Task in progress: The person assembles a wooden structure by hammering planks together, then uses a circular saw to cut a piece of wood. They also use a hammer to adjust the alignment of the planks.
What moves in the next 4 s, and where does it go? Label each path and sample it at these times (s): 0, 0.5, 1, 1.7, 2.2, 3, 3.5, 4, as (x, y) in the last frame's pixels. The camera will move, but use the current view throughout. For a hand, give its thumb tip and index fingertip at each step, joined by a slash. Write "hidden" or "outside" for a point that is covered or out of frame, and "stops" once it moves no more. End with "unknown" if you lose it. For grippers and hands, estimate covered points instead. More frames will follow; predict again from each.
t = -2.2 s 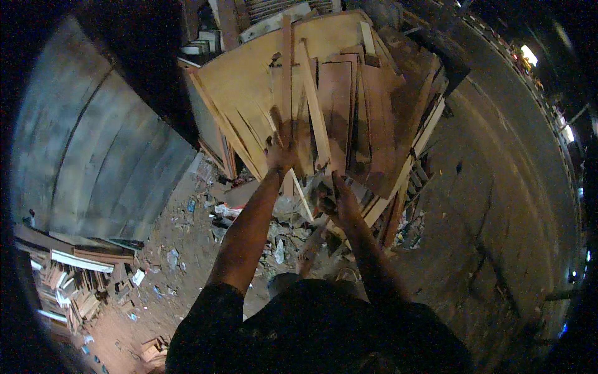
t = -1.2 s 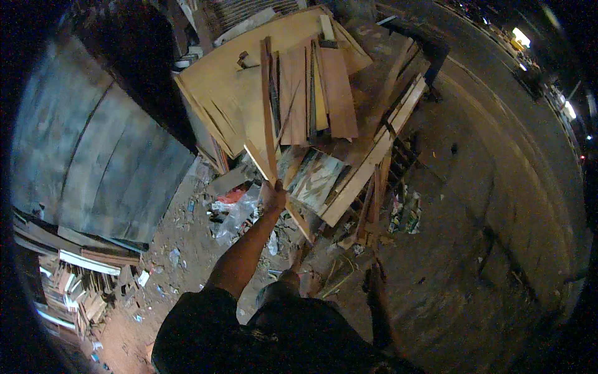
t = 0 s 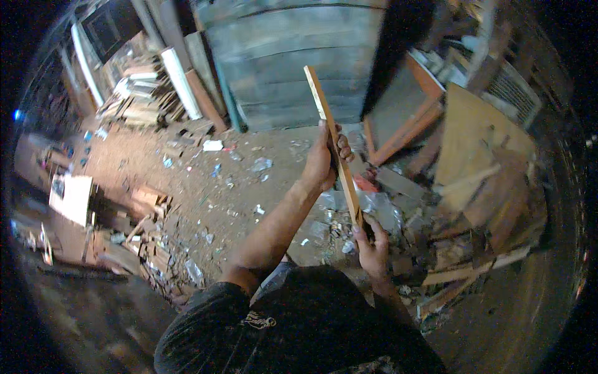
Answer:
wooden strip with teal paint: (335, 148) (181, 148) (136, 145) (138, 126) (110, 135) (78, 145) (66, 151) (58, 165)
left hand: (321, 122)/(338, 132) (166, 143)/(179, 140) (123, 152)/(133, 145) (82, 111)/(84, 113) (62, 103)/(61, 104) (52, 132)/(52, 134) (62, 161)/(63, 164) (57, 166)/(58, 169)
right hand: (357, 226)/(356, 218) (225, 173)/(227, 177) (167, 137)/(174, 139) (150, 118)/(155, 118) (118, 128)/(121, 129) (84, 133)/(86, 134) (70, 143)/(71, 143) (62, 156)/(61, 155)

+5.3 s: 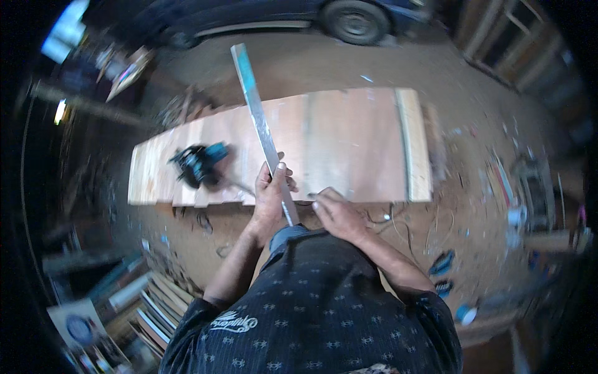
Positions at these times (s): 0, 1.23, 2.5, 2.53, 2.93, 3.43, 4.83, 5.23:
wooden strip with teal paint: (264, 136) (174, 189) (330, 173) (337, 178) (379, 197) (385, 206) (388, 204) (386, 196)
teal circular saw: (199, 164) (215, 175) (397, 330) (398, 328) (401, 303) (392, 301) (386, 279) (386, 272)
left hand: (280, 168)/(283, 160) (170, 195)/(184, 191) (311, 143)/(294, 137) (319, 145)/(303, 137) (381, 155)/(373, 132) (375, 142)/(369, 125) (378, 143)/(370, 126) (379, 146)/(372, 128)
right hand: (317, 207)/(315, 196) (216, 167)/(222, 165) (398, 342)/(406, 339) (398, 342)/(406, 340) (394, 320)/(402, 315) (374, 325)/(388, 317) (372, 304)/(382, 298) (372, 296)/(381, 290)

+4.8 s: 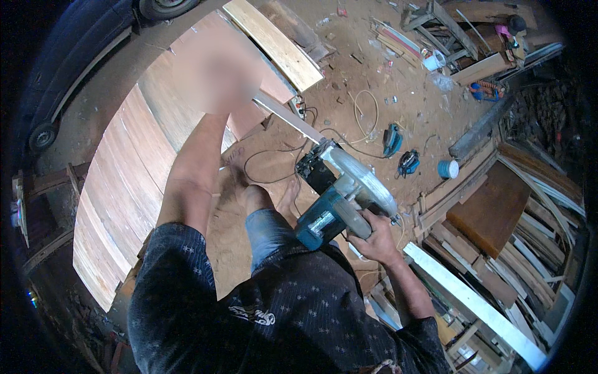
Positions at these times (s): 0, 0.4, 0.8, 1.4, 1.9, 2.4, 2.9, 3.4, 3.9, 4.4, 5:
wooden strip with teal paint: (288, 117) (280, 110) (277, 108) (276, 111) (270, 112) (259, 112) (257, 116) (268, 117) (303, 136) (268, 130) (265, 132)
teal circular saw: (343, 194) (336, 188) (334, 187) (330, 181) (335, 180) (345, 172) (348, 174) (351, 179) (381, 237) (300, 181) (296, 157)
left hand: (232, 66)/(215, 56) (235, 66)/(216, 56) (236, 68)/(217, 57) (237, 73)/(218, 58) (247, 76)/(223, 61) (242, 75)/(218, 62) (244, 83)/(227, 65) (253, 90)/(242, 64) (244, 135)/(255, 113) (252, 137)/(265, 119) (251, 138)/(265, 121)
right hand: (350, 233)/(355, 218) (342, 226)/(347, 211) (338, 224)/(343, 208) (329, 225)/(336, 197) (326, 229)/(331, 200) (317, 227)/(324, 200) (323, 233)/(325, 205) (329, 238)/(336, 206) (350, 276)/(376, 260) (274, 228)/(293, 210) (268, 198)/(286, 184)

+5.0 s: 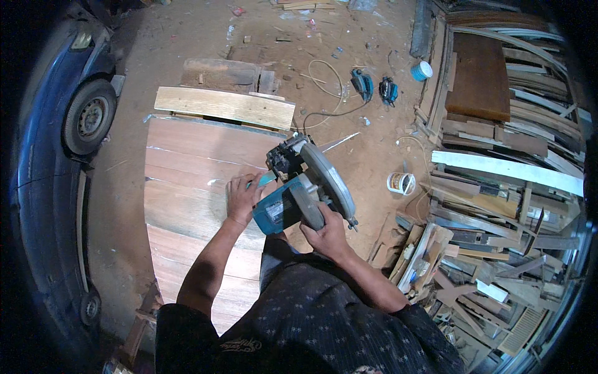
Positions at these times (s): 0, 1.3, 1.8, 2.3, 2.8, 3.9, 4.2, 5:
wooden strip with teal paint: (269, 179) (201, 166) (200, 168) (199, 170) (288, 74) (158, 112) (136, 115) (141, 110)
teal circular saw: (304, 189) (373, 152) (349, 148) stops
tapered wooden offcut: hidden (294, 146) (289, 144) (307, 149) (370, 136) (339, 161) (311, 150) (168, 109)
left hand: (263, 189)/(263, 173) (209, 191)/(198, 190) (208, 191)/(194, 190) (209, 192)/(195, 193) (301, 109)/(277, 97) (153, 115)/(158, 104) (151, 119)/(162, 110) (160, 117)/(163, 108)
right hand: (306, 224)/(310, 207) (357, 158)/(358, 150) (293, 153)/(294, 148) (303, 157)/(306, 157) (356, 142)/(355, 138) (340, 154)/(339, 157) (311, 141)/(311, 142) (180, 111)/(181, 106)

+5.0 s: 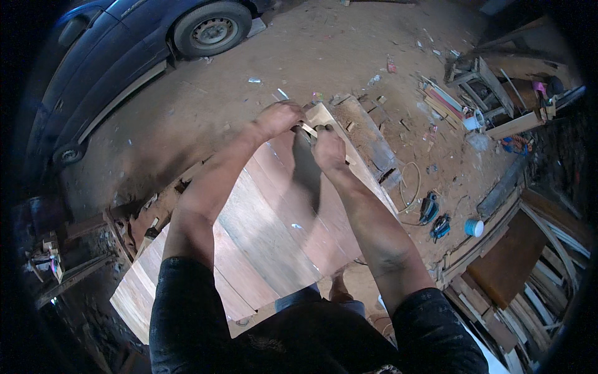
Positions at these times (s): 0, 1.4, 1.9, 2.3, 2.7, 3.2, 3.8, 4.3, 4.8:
tapered wooden offcut: (313, 132) (404, 270) (393, 274) (390, 253) (384, 247) (383, 245) (380, 244) (385, 245) (386, 251)
left hand: (294, 123)/(302, 118) (285, 104)/(273, 91) (280, 109)/(275, 99) (278, 106)/(263, 95) (284, 106)/(266, 93) (284, 106)/(266, 92) (281, 113)/(265, 99) (328, 182)/(327, 167) (354, 222)/(360, 211)
right hand: (315, 139)/(319, 134) (404, 259)/(400, 261) (399, 267)/(397, 267) (399, 261)/(398, 259) (385, 250)/(383, 249) (384, 249)/(382, 248) (391, 256)/(386, 255) (381, 260)/(395, 252) (383, 268)/(391, 255)

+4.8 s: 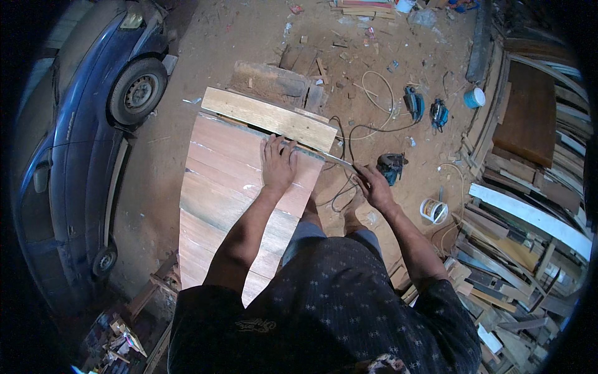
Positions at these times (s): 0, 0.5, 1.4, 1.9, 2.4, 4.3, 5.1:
left hand: (295, 154)/(293, 141) (296, 155)/(296, 145) (298, 155)/(296, 144) (307, 166)/(306, 158) (349, 189)/(345, 176) (396, 289)/(399, 279) (408, 285)/(405, 286)
right hand: (359, 180)/(360, 163) (358, 171)/(355, 174) (338, 160)/(338, 166) (373, 174)/(369, 174) (391, 288)/(373, 276) (395, 313)/(404, 298) (425, 306)/(424, 302)

